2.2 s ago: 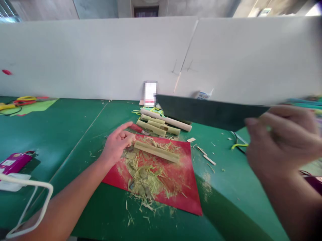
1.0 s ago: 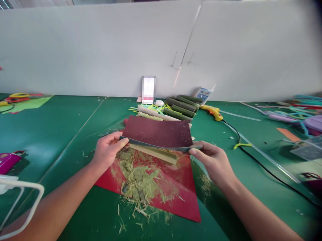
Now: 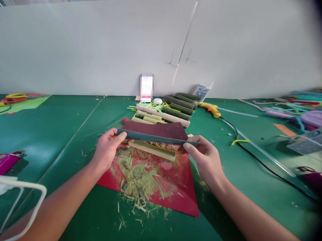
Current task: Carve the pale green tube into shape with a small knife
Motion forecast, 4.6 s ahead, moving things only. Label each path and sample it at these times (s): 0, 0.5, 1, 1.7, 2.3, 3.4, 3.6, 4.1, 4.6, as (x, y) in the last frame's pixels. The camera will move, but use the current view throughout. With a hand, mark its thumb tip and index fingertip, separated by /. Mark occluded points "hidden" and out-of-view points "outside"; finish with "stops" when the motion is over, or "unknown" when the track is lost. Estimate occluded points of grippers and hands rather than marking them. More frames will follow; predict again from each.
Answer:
maroon sandpaper sheet: (155, 132) (156, 126) (157, 126) (158, 125) (155, 119) (168, 124) (167, 122) (166, 124) (165, 121)
left hand: (126, 134)/(125, 136) (127, 135)/(121, 125) (128, 133)/(119, 120) (128, 133)/(127, 134) (122, 132)/(121, 133) (133, 139)/(132, 140) (135, 141)/(134, 140) (139, 144)/(140, 150) (139, 145)/(141, 151)
right hand: (185, 143)/(187, 146) (185, 142)/(193, 136) (189, 140)/(197, 127) (189, 140)/(197, 126) (169, 144)/(168, 146) (145, 140)/(148, 148) (149, 136)/(152, 152) (153, 134)/(155, 151) (160, 129)/(162, 149)

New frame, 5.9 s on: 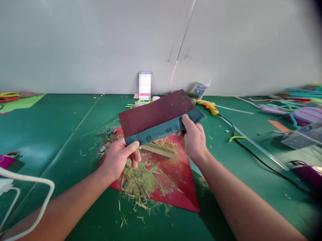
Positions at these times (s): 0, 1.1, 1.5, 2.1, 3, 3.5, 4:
maroon sandpaper sheet: (158, 117) (155, 119) (154, 119) (157, 118) (160, 120) (165, 117) (164, 116)
left hand: (137, 143)/(138, 148) (134, 140)/(134, 146) (134, 140)/(133, 145) (135, 141)/(135, 147) (138, 144)/(138, 148) (140, 145)/(140, 151) (139, 146)/(137, 156)
right hand: (187, 114)/(184, 130) (174, 121)/(172, 138) (168, 124)/(168, 138) (163, 128)/(165, 143) (154, 135)/(157, 150) (149, 140)/(153, 155) (148, 141)/(153, 154)

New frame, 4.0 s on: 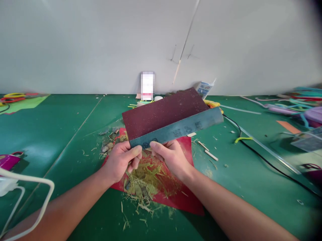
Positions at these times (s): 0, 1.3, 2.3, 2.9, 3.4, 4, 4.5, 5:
maroon sandpaper sheet: (167, 116) (163, 121) (154, 117) stops
left hand: (142, 147)/(140, 157) (139, 148)/(132, 163) (133, 144)/(129, 157) (132, 143)/(127, 156) stops
right hand: (151, 143)/(155, 156) (160, 134)/(162, 153) (187, 116)/(180, 134) (193, 116)/(185, 130) (197, 115)/(190, 129) (188, 119)/(186, 129) (182, 122)/(183, 132) (178, 124)/(179, 135)

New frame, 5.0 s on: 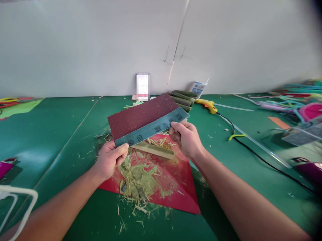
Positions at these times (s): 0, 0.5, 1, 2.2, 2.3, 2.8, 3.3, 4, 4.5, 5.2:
maroon sandpaper sheet: (146, 118) (148, 119) (150, 117) (148, 116) (147, 116) (147, 124) (153, 125) (137, 181) (140, 184) (131, 155)
left hand: (127, 145)/(121, 159) (128, 145)/(122, 160) (129, 146)/(123, 160) (124, 150)/(125, 141) (122, 147)/(122, 136) (119, 135)/(114, 123) (130, 141)/(127, 127) (126, 140)/(129, 135) (131, 145)/(133, 138) (115, 130)/(116, 126)
right hand: (171, 123)/(173, 134) (168, 125)/(169, 137) (163, 128)/(165, 142) (156, 134)/(155, 132) (160, 134)/(155, 130) (165, 130)/(159, 126) (167, 127)/(158, 124) (157, 133)/(149, 135) (158, 132)/(155, 137) (163, 126)/(155, 138)

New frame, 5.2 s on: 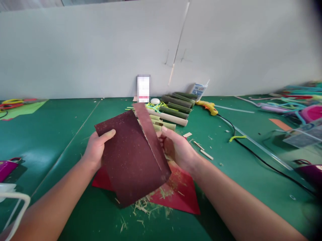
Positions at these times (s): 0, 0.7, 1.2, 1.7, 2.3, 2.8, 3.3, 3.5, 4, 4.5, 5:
maroon sandpaper sheet: (132, 155) (116, 133) (123, 116) (213, 119) (212, 125) stops
narrow maroon sandpaper strip: (152, 137) (192, 116) (186, 116) (186, 118) (158, 132) (150, 125) (145, 121) (145, 117) (144, 119) (142, 122) (147, 119)
left hand: (116, 131)/(117, 127) (99, 123)/(94, 117) (104, 111)/(98, 109) (176, 103)/(173, 107) (148, 157)/(157, 148) (143, 152)/(145, 150) (139, 147)/(138, 147) (141, 148)/(137, 147) (141, 149)/(137, 149) stops
right hand: (163, 128)/(156, 139) (190, 118)/(190, 128) (181, 129)/(178, 133) (181, 129)/(177, 133) (160, 135)/(160, 143) (157, 139)/(151, 135) (148, 149)/(151, 150) (149, 149)/(153, 152) (147, 150)/(152, 151) (148, 149)/(154, 152) (148, 147)/(157, 147)

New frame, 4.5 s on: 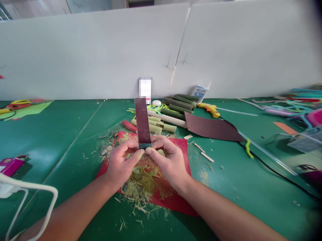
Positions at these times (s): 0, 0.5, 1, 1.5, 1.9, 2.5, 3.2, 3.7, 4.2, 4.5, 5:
narrow maroon sandpaper strip: (143, 124) (147, 121) (147, 123) (142, 136) (144, 126) (149, 124) (146, 127) (142, 131) (145, 134) (146, 135) (152, 137)
left hand: (142, 151)/(141, 150) (142, 150)/(138, 150) (143, 149)/(137, 142) (141, 150)/(132, 133) (141, 151)/(130, 131) (142, 148)/(139, 143) (142, 151)/(137, 162) (140, 150)/(135, 161) (142, 154)/(136, 160) (142, 154)/(138, 161) (146, 163)/(141, 168)
right hand: (148, 150)/(154, 153) (149, 148)/(157, 148) (149, 147)/(157, 145) (145, 146)/(148, 137) (144, 150)/(149, 157) (146, 150)/(143, 154) (145, 151)/(142, 157) (142, 152)/(142, 163) (144, 154)/(150, 166) (145, 154)/(149, 168) (151, 141)/(154, 154)

